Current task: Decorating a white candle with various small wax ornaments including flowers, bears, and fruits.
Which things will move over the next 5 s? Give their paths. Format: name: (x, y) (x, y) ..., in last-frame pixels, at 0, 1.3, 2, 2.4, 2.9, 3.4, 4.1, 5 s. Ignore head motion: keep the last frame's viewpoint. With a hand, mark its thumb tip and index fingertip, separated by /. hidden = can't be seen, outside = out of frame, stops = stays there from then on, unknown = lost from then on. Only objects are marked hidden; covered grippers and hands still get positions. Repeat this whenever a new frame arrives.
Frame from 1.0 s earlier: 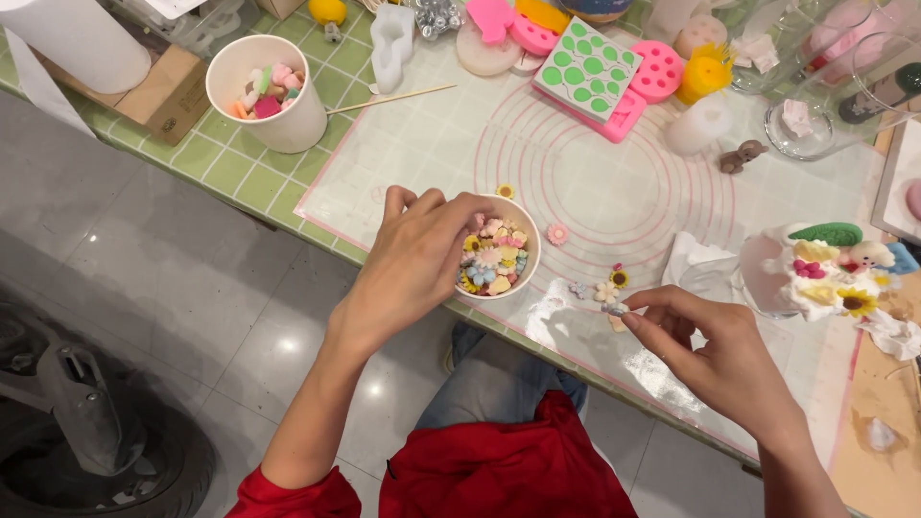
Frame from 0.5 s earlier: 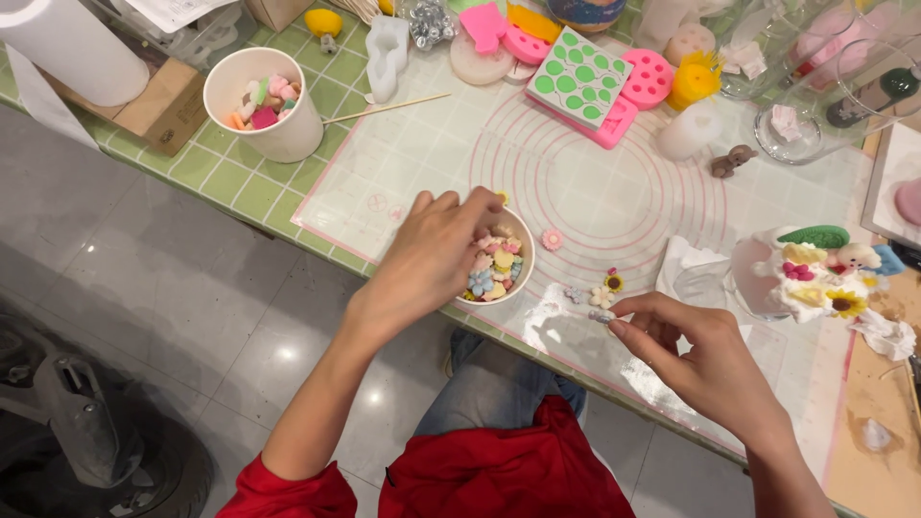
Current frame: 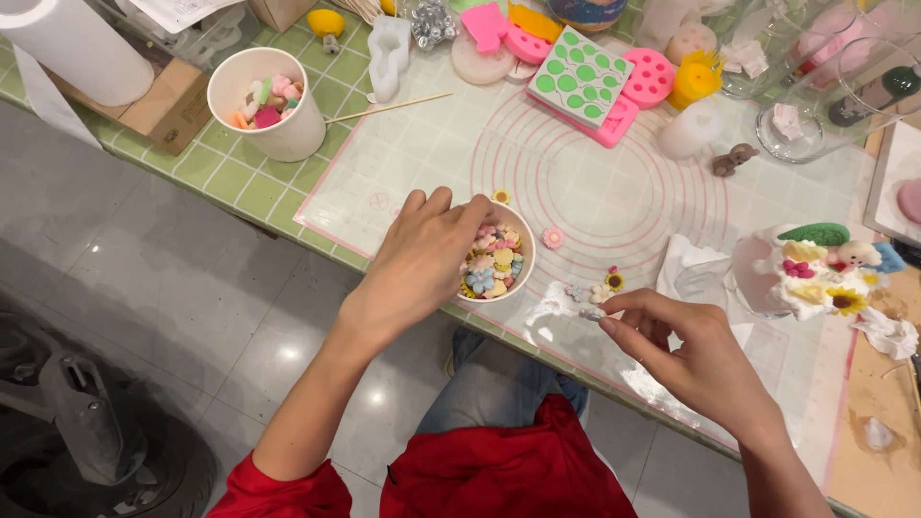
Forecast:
paper cup of small wax flowers: (492, 253) (492, 253) (494, 255) (501, 280) (494, 278) (480, 247) (485, 255) (482, 261)
small pale pink wax flower: hidden hidden hidden hidden (476, 257) (463, 230) (496, 245) hidden
left hand: (451, 250)/(483, 215) (458, 250)/(484, 210) (466, 259)/(483, 203) (463, 281)/(490, 222) (466, 263)/(465, 197) (450, 225)/(433, 166) (493, 252)/(479, 180) (490, 298)/(468, 181)
right hand: (612, 329)/(610, 310) (523, 303)/(518, 273) (481, 312)/(517, 187) (478, 320)/(526, 245) (474, 320)/(528, 240) (458, 290)/(527, 201) (534, 328)/(576, 257) (804, 398)/(808, 376)

